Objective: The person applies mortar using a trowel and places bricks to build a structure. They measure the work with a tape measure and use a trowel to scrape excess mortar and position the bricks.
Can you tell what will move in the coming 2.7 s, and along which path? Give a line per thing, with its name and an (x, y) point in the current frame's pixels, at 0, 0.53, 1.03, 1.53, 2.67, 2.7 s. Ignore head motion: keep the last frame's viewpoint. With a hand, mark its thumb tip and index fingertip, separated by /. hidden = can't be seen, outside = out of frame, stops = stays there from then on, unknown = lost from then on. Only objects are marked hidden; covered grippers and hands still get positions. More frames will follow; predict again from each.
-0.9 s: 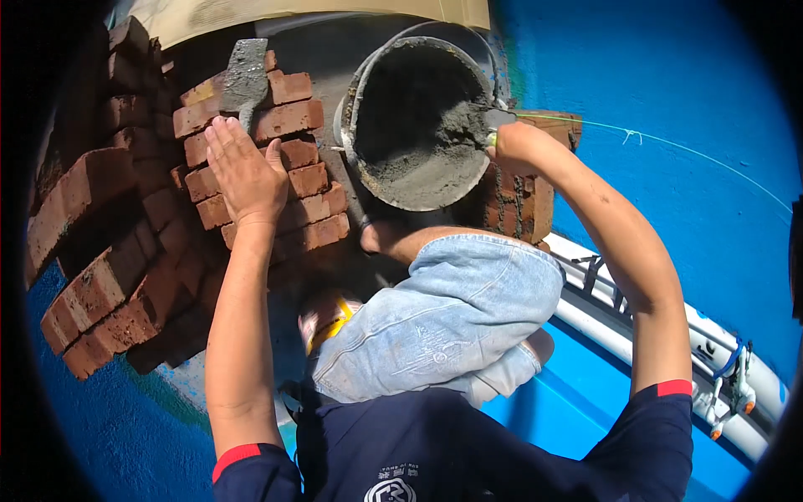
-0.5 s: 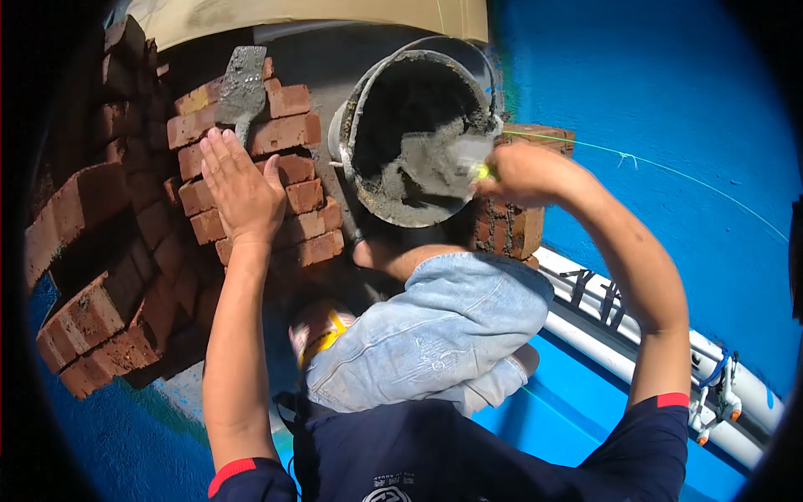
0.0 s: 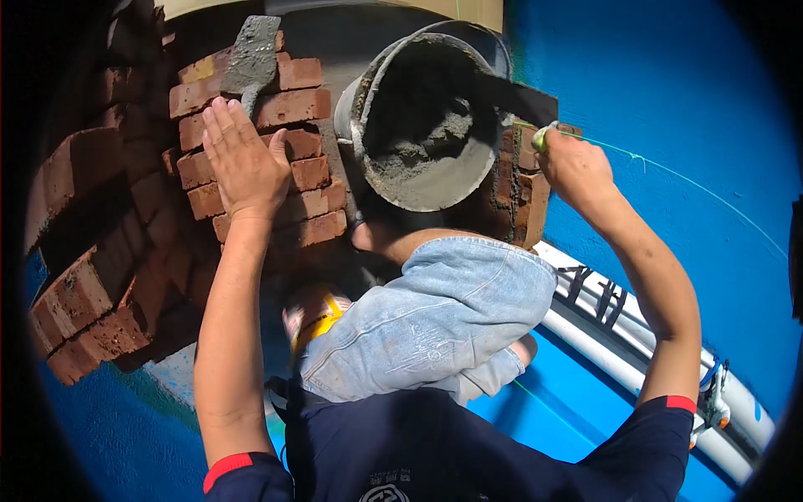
brick trowel with yellow-green handle: (529, 110) (507, 128) (452, 193) (505, 177) (490, 108) (478, 104)
right hand: (549, 152)/(556, 149) (515, 173)/(532, 174) (447, 174)/(462, 205) (513, 183)/(527, 217) (487, 141)/(499, 149) (481, 136)/(489, 140)

